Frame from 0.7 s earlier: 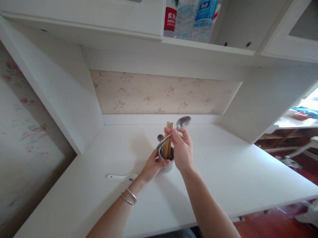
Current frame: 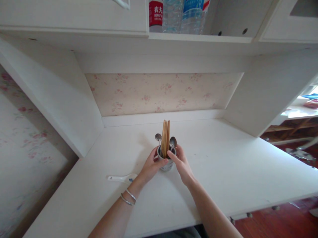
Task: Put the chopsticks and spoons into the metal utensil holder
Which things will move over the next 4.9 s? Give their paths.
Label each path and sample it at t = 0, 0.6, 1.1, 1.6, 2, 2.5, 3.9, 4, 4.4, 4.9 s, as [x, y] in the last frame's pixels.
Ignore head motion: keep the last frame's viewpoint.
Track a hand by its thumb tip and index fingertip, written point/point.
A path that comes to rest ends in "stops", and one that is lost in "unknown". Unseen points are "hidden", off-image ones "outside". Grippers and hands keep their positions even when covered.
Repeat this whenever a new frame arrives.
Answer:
large metal spoon: [172, 144] [172, 144] [172, 144] [172, 144] [172, 144] [172, 144] [210, 125] [209, 127] stops
white ceramic soup spoon: [125, 178] [125, 178] [125, 178] [130, 180] [138, 160] [166, 147] [202, 127] [202, 130] stops
metal utensil holder: [166, 161] [164, 164] [165, 165] [165, 164] [165, 164] [167, 165] [202, 133] [201, 136] stops
left hand: [168, 160]/[164, 146] [164, 165]/[164, 152] [142, 164]/[144, 163] [130, 177]/[131, 177] [141, 155]/[140, 157] [165, 142]/[164, 142] [154, 160]/[155, 158] stops
right hand: [169, 152]/[171, 144] [164, 159]/[165, 146] [163, 163]/[166, 147] [163, 163]/[166, 147] [163, 164]/[165, 148] [163, 163]/[167, 146] [196, 133]/[206, 128] [197, 134]/[207, 130] [197, 137]/[204, 132] [201, 142]/[213, 133]

